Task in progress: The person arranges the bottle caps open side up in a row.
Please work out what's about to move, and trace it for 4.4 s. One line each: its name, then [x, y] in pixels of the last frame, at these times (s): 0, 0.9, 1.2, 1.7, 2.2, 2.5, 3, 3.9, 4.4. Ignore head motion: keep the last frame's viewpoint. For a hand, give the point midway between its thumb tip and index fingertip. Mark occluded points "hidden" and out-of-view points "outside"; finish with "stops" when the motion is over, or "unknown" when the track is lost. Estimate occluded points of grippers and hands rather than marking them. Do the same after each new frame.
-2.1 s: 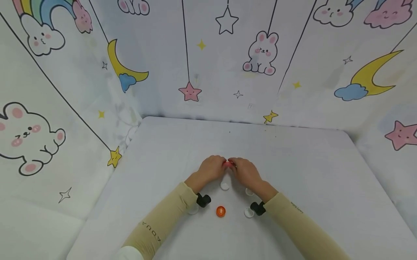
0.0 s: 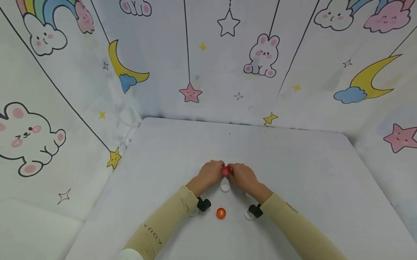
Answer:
left hand: [224, 170] [208, 181] [197, 184] [195, 189] [196, 190] [196, 191] [195, 190] [197, 177] [197, 182]
right hand: [229, 173] [210, 184] [206, 187] [202, 190] [200, 189] [199, 189] [198, 188] [199, 180] [201, 181]

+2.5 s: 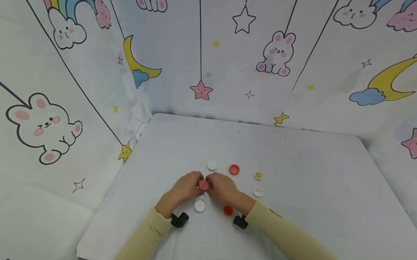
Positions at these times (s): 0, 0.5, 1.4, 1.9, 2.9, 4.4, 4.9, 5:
pinkish-red bottle cap: [204, 185] [204, 184] [206, 177] [208, 177] [206, 184] stops
left hand: [204, 187] [203, 186] [206, 174] [206, 179] [205, 185] [212, 167] stops
right hand: [208, 186] [207, 186] [208, 177] [210, 179] [209, 186] [217, 169] [215, 167] [215, 166]

